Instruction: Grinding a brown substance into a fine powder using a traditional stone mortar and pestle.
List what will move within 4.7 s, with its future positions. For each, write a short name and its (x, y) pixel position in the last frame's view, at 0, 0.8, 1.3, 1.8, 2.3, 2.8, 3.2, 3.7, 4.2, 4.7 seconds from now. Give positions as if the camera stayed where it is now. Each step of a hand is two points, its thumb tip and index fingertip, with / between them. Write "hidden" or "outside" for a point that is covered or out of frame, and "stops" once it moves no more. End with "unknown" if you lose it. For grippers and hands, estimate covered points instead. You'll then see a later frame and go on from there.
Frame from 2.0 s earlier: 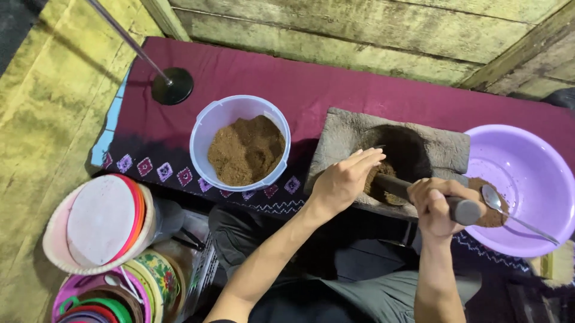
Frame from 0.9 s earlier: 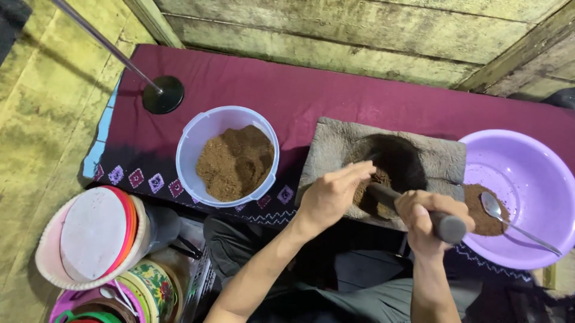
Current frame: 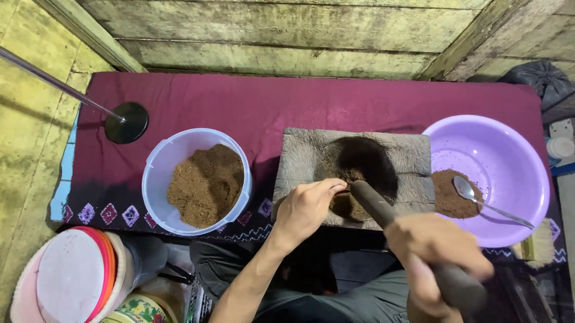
dark cylindrical pestle: (404, 232) (379, 212) (388, 207) (394, 232) (382, 229) (407, 245) (398, 230) (384, 213) (400, 203) (406, 233)
left hand: (336, 188)/(343, 184) (330, 179)/(341, 168) (332, 180)/(347, 171) (340, 190)/(352, 179) (337, 187)/(345, 182) (341, 190)/(348, 181) (337, 187)/(342, 174) (340, 179)/(349, 170) (344, 184)/(359, 172) (340, 187)/(353, 175)
right hand: (399, 252)/(405, 268) (371, 209)/(379, 231) (385, 202)/(386, 223) (391, 244)/(399, 257) (373, 224)/(380, 245) (410, 263)/(412, 263) (396, 253)/(410, 261) (381, 216)/(386, 231) (409, 198)/(405, 216) (409, 249)/(418, 254)

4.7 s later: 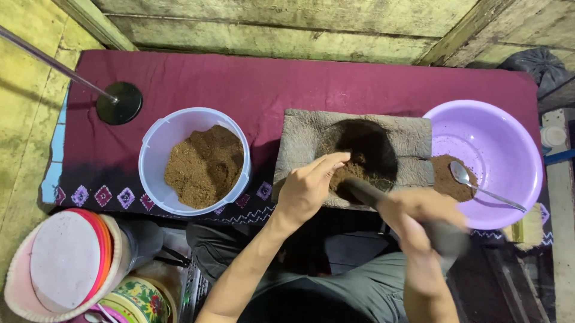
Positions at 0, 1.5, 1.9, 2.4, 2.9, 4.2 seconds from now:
dark cylindrical pestle: (398, 211) (399, 199) (379, 207) (395, 195) (374, 171) (370, 163)
left hand: (335, 170)/(347, 157) (340, 166)/(359, 158) (347, 148)/(362, 140) (341, 147)/(358, 144) (341, 148)/(352, 143) (339, 144)/(347, 141)
right hand: (400, 225)/(408, 231) (405, 210)/(410, 219) (372, 211)/(377, 229) (401, 198)/(400, 213) (366, 164)/(372, 179) (363, 159)/(369, 180)

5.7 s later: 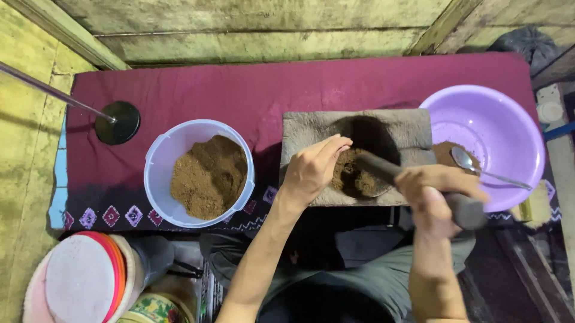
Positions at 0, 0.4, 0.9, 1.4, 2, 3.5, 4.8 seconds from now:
dark cylindrical pestle: (411, 183) (395, 171) (393, 150) (381, 179) (392, 161) (410, 183) (428, 214)
left hand: (341, 145)/(350, 138) (342, 148)/(344, 135) (337, 144)/(346, 131) (342, 143)/(354, 133) (348, 143)/(357, 135) (349, 157)/(360, 146) (346, 160)/(357, 154)
right hand: (422, 187)/(422, 207) (404, 164)/(402, 176) (398, 141)/(405, 154) (380, 180)/(385, 194) (400, 152)/(397, 171) (416, 189)/(416, 201) (449, 237)/(453, 243)

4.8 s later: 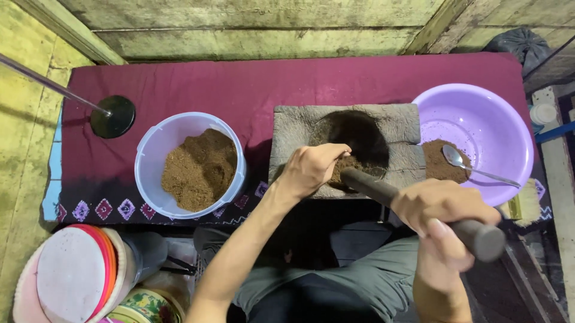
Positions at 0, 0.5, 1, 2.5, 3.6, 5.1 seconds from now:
dark cylindrical pestle: (409, 205) (391, 176) (383, 175) (398, 180) (388, 166) (403, 186)
left hand: (336, 155)/(347, 149) (330, 141)/(349, 134) (341, 142)/(356, 135) (346, 155)/(365, 145) (333, 145)/(343, 135) (330, 154)/(336, 150)
right hand: (428, 227)/(432, 233) (399, 174)/(398, 192) (383, 175)/(384, 192) (407, 187)/(405, 199) (398, 165)/(396, 182) (404, 204)/(413, 219)

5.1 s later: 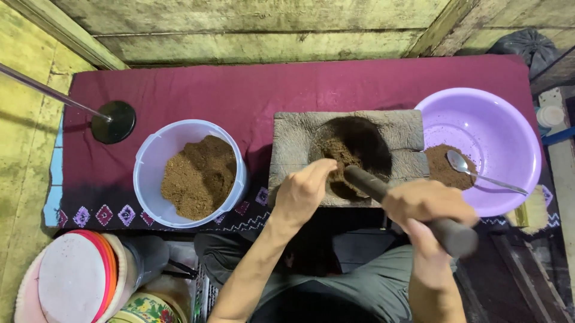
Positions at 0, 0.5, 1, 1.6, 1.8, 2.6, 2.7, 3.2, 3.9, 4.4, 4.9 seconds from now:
dark cylindrical pestle: (401, 204) (380, 181) (377, 188) (374, 183) (381, 182) (419, 193) (424, 203) (398, 190) (389, 192) (372, 187) (398, 201)
left hand: (328, 165)/(335, 160) (330, 143)/(338, 136) (340, 144)/(351, 139) (340, 141)/(351, 135) (347, 142)/(361, 139) (342, 165)/(352, 161) (331, 167)/(344, 160) (320, 167)/(338, 163) (328, 162)/(337, 158) (335, 143)/(345, 136) (333, 159)/(345, 152)
right hand: (401, 223)/(411, 237) (378, 183)/(384, 201) (371, 188)/(374, 204) (371, 185)/(370, 187) (380, 176)/(384, 193) (433, 215)/(441, 218) (441, 228)/(449, 234) (389, 198)/(398, 215) (387, 193)/(388, 210) (366, 184)/(370, 202) (390, 215)/(399, 227)

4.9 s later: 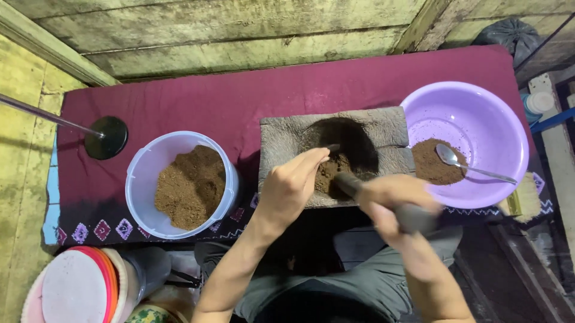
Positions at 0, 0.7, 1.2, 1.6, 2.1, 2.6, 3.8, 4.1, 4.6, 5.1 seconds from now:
dark cylindrical pestle: (379, 198) (353, 189) (402, 221) (362, 195) (346, 182) (367, 191) (379, 157) (382, 181) (371, 172) (369, 170)
left hand: (317, 159)/(329, 151) (308, 161)/(326, 151) (309, 179)/(331, 167) (312, 154)/(331, 148) (298, 170)/(316, 163) (312, 150)/(323, 141) (308, 163)/(316, 157) (317, 152)/(327, 149) (313, 161)/(327, 154) (316, 161)/(335, 153)
right hand: (371, 214)/(382, 224) (348, 195)/(353, 207) (414, 247)/(412, 254) (358, 202)/(375, 220) (338, 188)/(348, 203) (364, 204)/(376, 217) (388, 155)/(394, 174) (392, 181)/(397, 198) (369, 171)/(375, 187) (368, 166)/(366, 179)

